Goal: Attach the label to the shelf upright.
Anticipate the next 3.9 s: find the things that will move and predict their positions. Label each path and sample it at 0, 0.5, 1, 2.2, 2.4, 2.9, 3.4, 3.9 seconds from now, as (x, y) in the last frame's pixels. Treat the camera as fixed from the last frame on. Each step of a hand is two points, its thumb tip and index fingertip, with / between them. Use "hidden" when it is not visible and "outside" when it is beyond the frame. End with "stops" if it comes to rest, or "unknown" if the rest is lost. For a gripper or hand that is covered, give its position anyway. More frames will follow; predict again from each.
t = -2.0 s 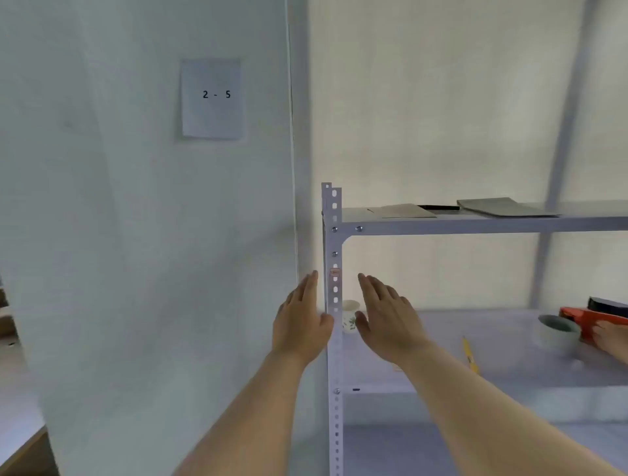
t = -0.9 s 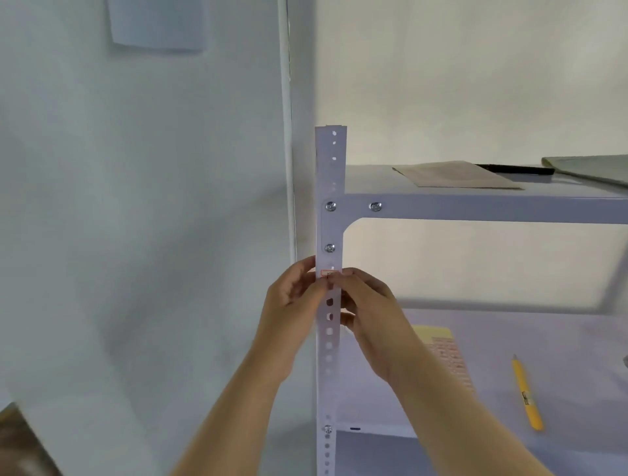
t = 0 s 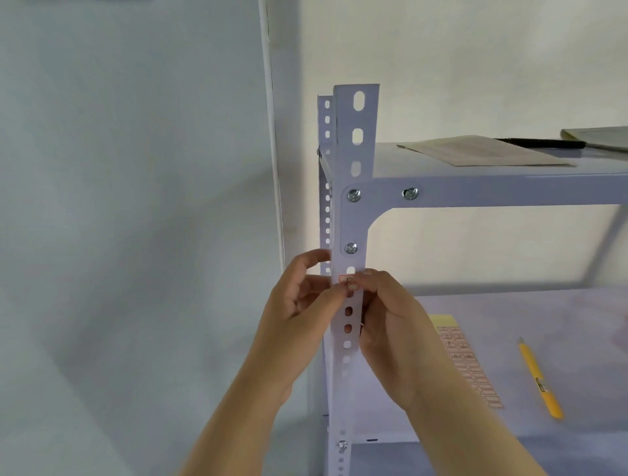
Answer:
right hand: (351, 284)/(335, 291) (347, 287)/(327, 283) (348, 283)/(321, 283) (350, 285)/(325, 279) (351, 284)/(349, 297) (366, 274)/(368, 279) (363, 268)/(368, 284) (362, 275)/(365, 278)

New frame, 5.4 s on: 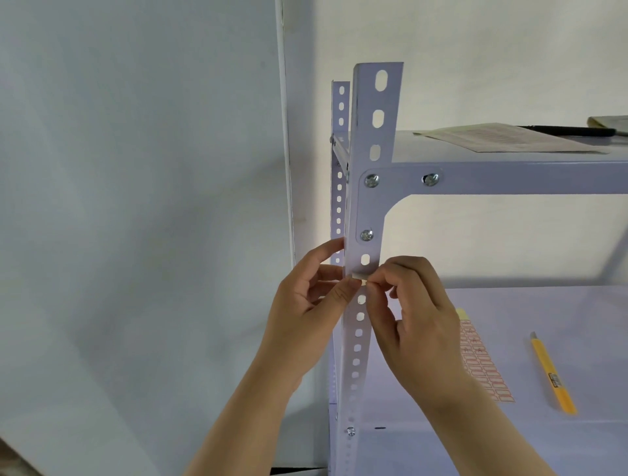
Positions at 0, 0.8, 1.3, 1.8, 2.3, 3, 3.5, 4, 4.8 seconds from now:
small red-bordered label: (360, 278) (368, 298) (373, 292) (373, 296) (377, 296) (373, 289) (384, 288) (396, 290) (450, 308)
left hand: (355, 276)/(350, 239) (355, 301)/(359, 298) (361, 303)/(373, 278) (368, 305)/(373, 286) (370, 306)/(379, 287) (362, 300)/(373, 295) (378, 298)/(382, 279) (397, 302)/(399, 274) (428, 312)/(462, 303)
right hand: (377, 278)/(376, 281) (381, 300)/(376, 305) (377, 303)/(375, 293) (380, 305)/(377, 296) (385, 300)/(371, 291) (382, 288)/(371, 292) (389, 293)/(385, 299) (401, 303)/(393, 295) (450, 312)/(449, 325)

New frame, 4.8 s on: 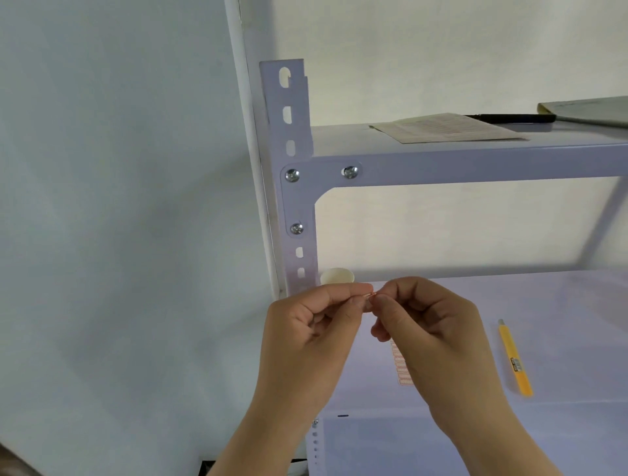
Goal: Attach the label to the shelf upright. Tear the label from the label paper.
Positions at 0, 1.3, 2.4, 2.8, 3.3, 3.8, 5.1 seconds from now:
small red-bordered label: (372, 296) (380, 273) hidden hidden hidden hidden hidden
yellow-backed label sheet: (401, 365) (401, 365) (401, 365) (401, 365) (401, 365) (411, 354) (421, 333)
small red-bordered label: hidden hidden hidden hidden (436, 309) (433, 305) (438, 284)
left hand: (356, 302)/(379, 292) (373, 273)/(381, 270) (339, 265)/(342, 266) (348, 260)/(356, 257) (396, 315)/(393, 312) (408, 310)/(386, 294) (435, 282)/(435, 284)
right hand: (377, 301)/(370, 313) (386, 272)/(380, 278) (349, 266)/(340, 270) (378, 258)/(370, 260) (449, 313)/(437, 302) (437, 305)/(433, 307) (439, 282)/(442, 287)

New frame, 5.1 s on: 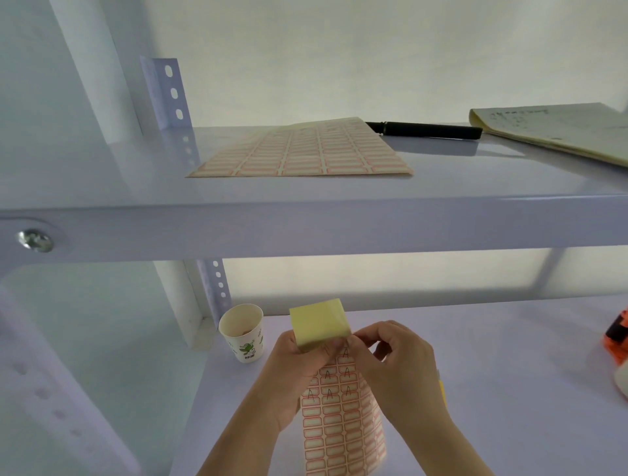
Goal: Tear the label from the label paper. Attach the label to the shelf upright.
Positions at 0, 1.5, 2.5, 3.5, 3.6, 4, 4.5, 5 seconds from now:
yellow-backed label sheet: (339, 393) (352, 416) (329, 455) stops
small red-bordered label: (350, 341) (372, 348) (329, 332) (293, 406) (275, 426) (119, 474) outside (11, 392)
left hand: (344, 340)/(348, 338) (338, 342)/(338, 332) (318, 326)/(323, 331) (270, 410)/(281, 411) (254, 426)/(266, 440) (80, 475)/outside outside outside
right hand: (351, 339)/(351, 349) (375, 341)/(374, 359) (340, 333)/(329, 332) (314, 416)/(296, 420) (297, 439)/(280, 447) outside/(113, 472) outside outside

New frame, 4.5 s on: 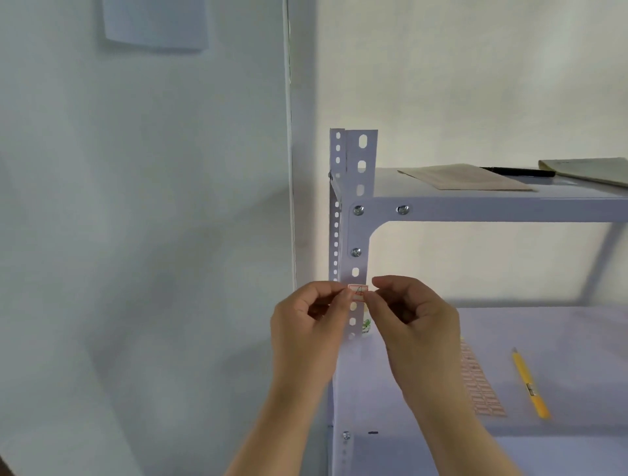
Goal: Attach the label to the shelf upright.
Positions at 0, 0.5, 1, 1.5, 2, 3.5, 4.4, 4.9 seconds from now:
small red-bordered label: (358, 292) (357, 283) stops
left hand: (348, 291)/(356, 290) (348, 285)/(354, 276) (346, 284)/(352, 276) (346, 280)/(350, 278) (348, 276)/(341, 263) (348, 269)/(343, 271) (347, 272)/(338, 272) (346, 284)/(341, 268)
right hand: (368, 292)/(373, 287) (365, 282)/(373, 273) (362, 280)/(373, 272) (357, 279)/(367, 271) (364, 277)/(366, 273) (358, 273)/(361, 271) (360, 273)/(357, 271) (366, 288)/(357, 276)

